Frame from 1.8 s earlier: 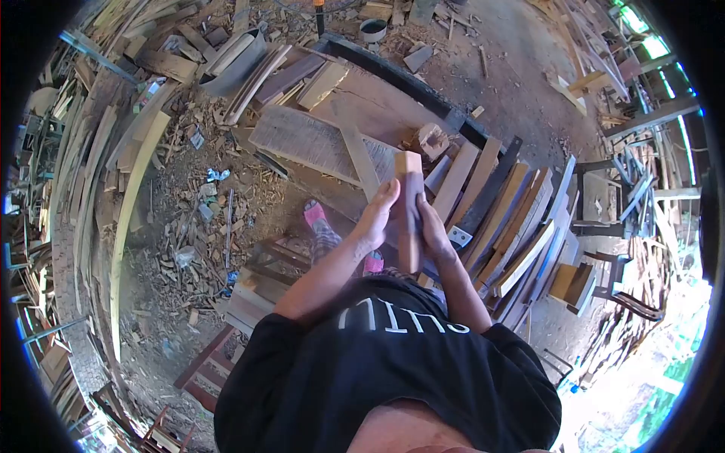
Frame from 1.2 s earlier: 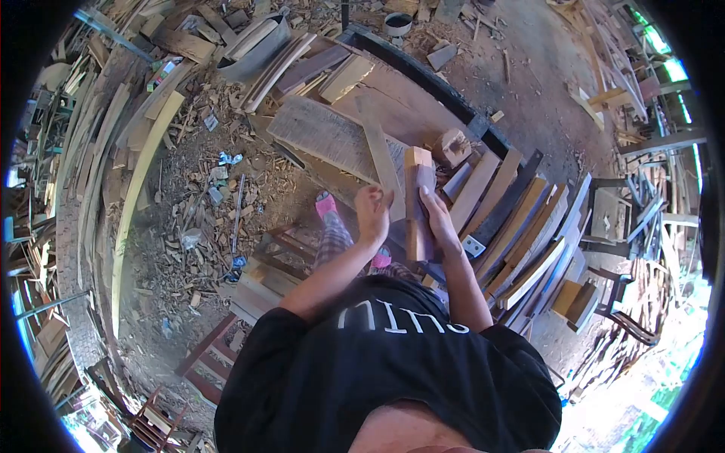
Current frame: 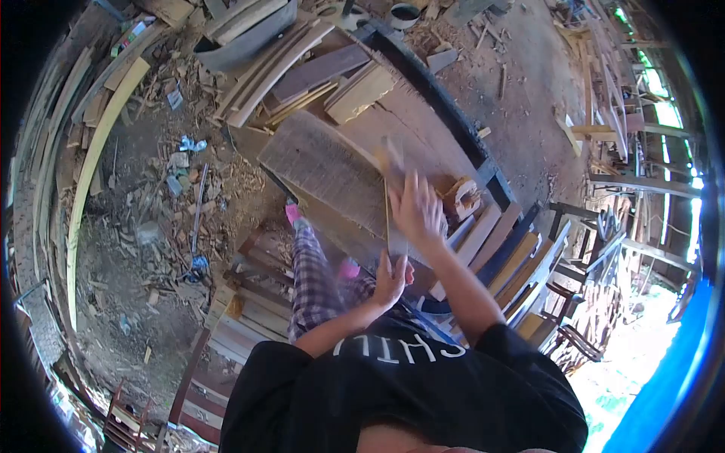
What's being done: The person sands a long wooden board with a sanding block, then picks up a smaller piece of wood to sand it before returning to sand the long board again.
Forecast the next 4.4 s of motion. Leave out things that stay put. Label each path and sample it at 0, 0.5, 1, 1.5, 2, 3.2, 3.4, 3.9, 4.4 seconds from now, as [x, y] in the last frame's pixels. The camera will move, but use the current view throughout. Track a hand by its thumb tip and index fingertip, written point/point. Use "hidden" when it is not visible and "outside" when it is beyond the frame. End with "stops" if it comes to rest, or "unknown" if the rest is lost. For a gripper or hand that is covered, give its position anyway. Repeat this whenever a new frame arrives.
wooden sanding block wrapped in sandpaper: [401, 187] [397, 165] [386, 142] [384, 128] [378, 122] [396, 202] [379, 119] [393, 111] [422, 212]
thin flat wooden slat: [395, 211] [395, 210] [395, 206] [394, 203] [394, 205] [391, 199] [393, 203] [395, 199] [379, 219]
right hand: [392, 192]/[411, 172] [387, 174]/[404, 153] [379, 152]/[396, 138] [378, 147]/[397, 126] [374, 138]/[389, 119] [391, 211]/[408, 189] [374, 136]/[393, 120] [382, 119]/[398, 103] [416, 217]/[432, 212]

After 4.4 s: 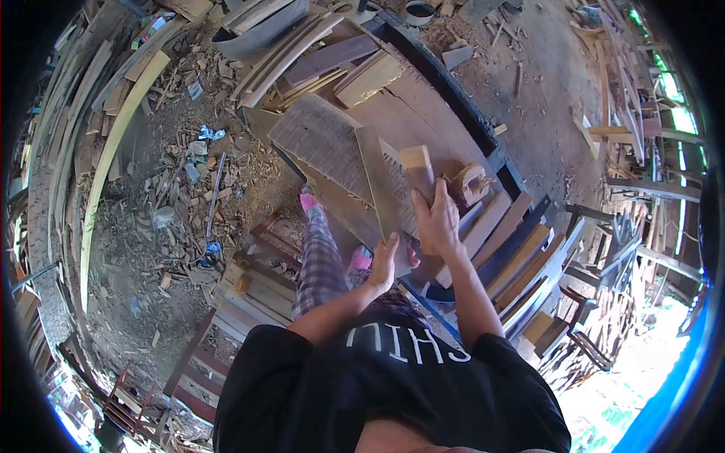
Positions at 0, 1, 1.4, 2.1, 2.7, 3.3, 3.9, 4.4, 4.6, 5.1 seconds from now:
wooden sanding block wrapped in sandpaper: [424, 189] [397, 165] [399, 142] [398, 133] [478, 219] [444, 194] [443, 158] [440, 160] [434, 178] [429, 206]
thin flat wooden slat: [379, 193] [378, 190] [377, 188] [378, 200] [412, 205] [420, 230] [416, 230] [413, 231] [417, 223] [423, 229]
left hand: [393, 233]/[401, 239] [391, 232]/[399, 243] [388, 234]/[396, 249] [388, 234]/[395, 250] [410, 244]/[410, 260] [425, 259]/[424, 260] [431, 265]/[427, 268] [424, 271]/[418, 282] [422, 268]/[415, 275] [428, 269]/[423, 275]
right hand: [417, 193]/[434, 190] [388, 171]/[408, 159] [390, 147]/[406, 142] [390, 140]/[406, 135] [470, 219]/[479, 224] [436, 196]/[452, 191] [433, 167]/[447, 157] [428, 175]/[437, 161] [429, 189]/[443, 170] [421, 220]/[443, 200]

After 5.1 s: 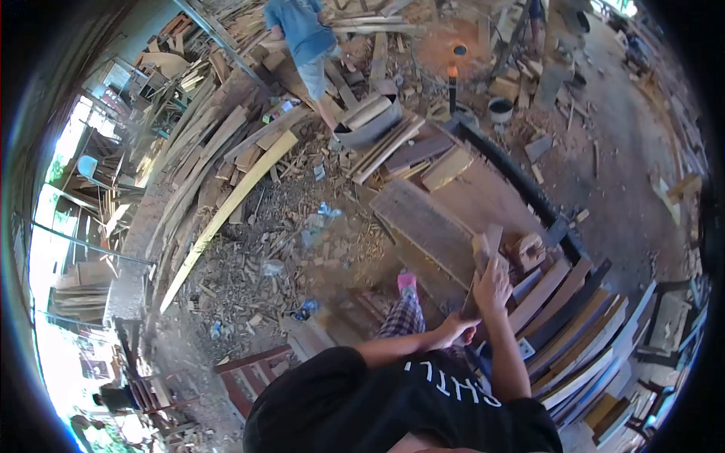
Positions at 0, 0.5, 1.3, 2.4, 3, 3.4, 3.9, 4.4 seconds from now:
wooden sanding block wrapped in sandpaper: [484, 263] [483, 258] [481, 220] [467, 250] [469, 207] [464, 229] [461, 219] [457, 202]
thin flat wooden slat: [478, 283] [474, 267] [468, 262] [468, 261] [465, 260] [466, 267] [462, 258] [461, 254]
left hand: [480, 319]/[475, 325] [470, 288]/[472, 303] [461, 285]/[462, 294] [461, 285]/[465, 294] [456, 286]/[462, 294] [459, 293]/[461, 301] [458, 285]/[460, 292] [456, 282]/[458, 289]
right hand: [476, 274]/[495, 257] [475, 264]/[492, 247] [480, 224]/[494, 215] [461, 258]/[475, 248] [463, 216]/[476, 201] [458, 237]/[473, 223] [456, 229]/[469, 214] [453, 212]/[468, 196]

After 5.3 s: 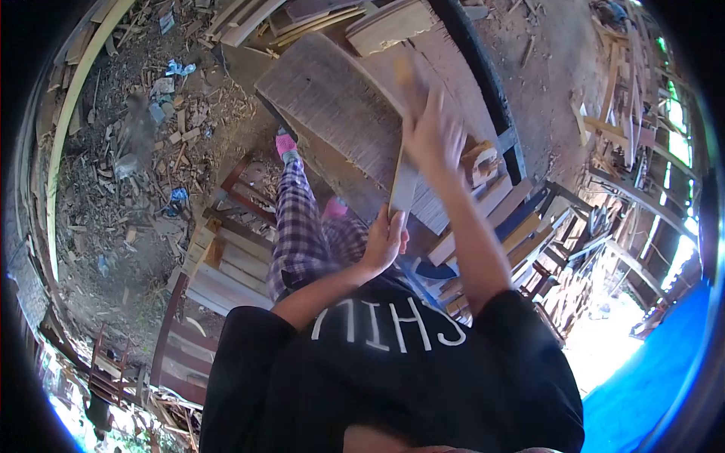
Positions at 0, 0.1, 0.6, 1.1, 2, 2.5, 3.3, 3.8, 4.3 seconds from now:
wooden sanding block wrapped in sandpaper: [418, 100] [423, 61] [427, 73] [442, 58] [457, 267] [455, 261] [493, 193] [454, 224] [467, 142]
thin flat wooden slat: [407, 168] [409, 161] [409, 164] [410, 157] [417, 199] [398, 192] [420, 203] [422, 202] [425, 190]
left hand: [401, 212]/[401, 217] [401, 212]/[400, 217] [401, 211]/[400, 217] [400, 211]/[399, 216] [406, 160]/[400, 140] [386, 122]/[372, 103] [378, 246]/[374, 238] [408, 230]/[406, 235] [406, 222]/[406, 236]
right hand: [408, 114]/[433, 92] [410, 82]/[436, 63] [415, 95]/[439, 78] [432, 66]/[451, 54] [471, 256]/[454, 245] [472, 252]/[459, 239] [519, 184]/[504, 169] [446, 231]/[461, 227] [460, 140]/[482, 133]

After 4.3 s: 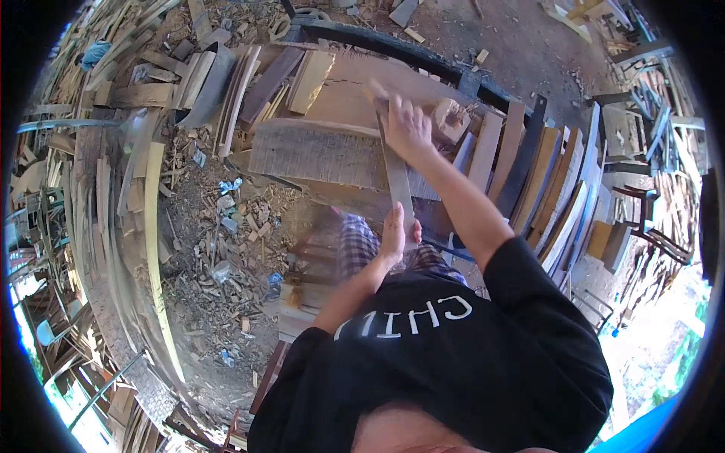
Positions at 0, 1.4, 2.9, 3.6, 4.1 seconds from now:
wooden sanding block wrapped in sandpaper: [390, 113] [368, 95] [377, 121] [369, 138] [365, 146]
thin flat wooden slat: [397, 170] [390, 162] [391, 161] [389, 157] [393, 155]
left hand: [395, 202]/[410, 216] [390, 190]/[408, 204] [390, 188]/[409, 203] [418, 199]/[414, 199] [421, 201]/[417, 199]
right hand: [383, 116]/[395, 98] [363, 102]/[371, 82] [374, 126]/[384, 108] [366, 145]/[372, 127] [364, 152]/[370, 134]

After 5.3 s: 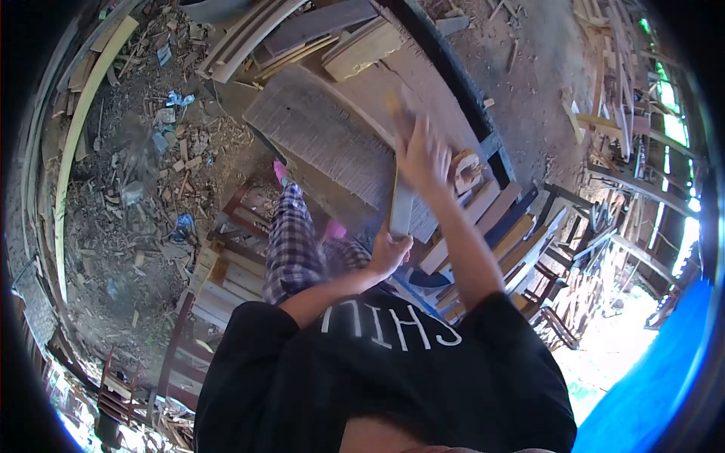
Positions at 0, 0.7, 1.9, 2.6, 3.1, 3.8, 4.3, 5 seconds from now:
wooden sanding block wrapped in sandpaper: [408, 130] [413, 159] [424, 120] [461, 184] [432, 128] [408, 215] [406, 216] [494, 230]
thin flat wooden slat: [403, 181] [404, 184] [403, 177] [403, 173] [402, 181] [405, 167] [405, 169] [422, 193]
left hand: [411, 238]/[403, 222] [412, 237]/[404, 225] [412, 237]/[405, 230] [412, 237]/[408, 240] [410, 240]/[406, 248] [408, 237]/[405, 242] [401, 233]/[399, 235] [383, 230]/[373, 215]
right hand: [398, 132]/[421, 115] [406, 163]/[424, 151] [415, 128]/[436, 117] [453, 192]/[469, 186] [420, 122]/[438, 109] [403, 224]/[416, 209] [402, 223]/[415, 209] [491, 227]/[496, 231]

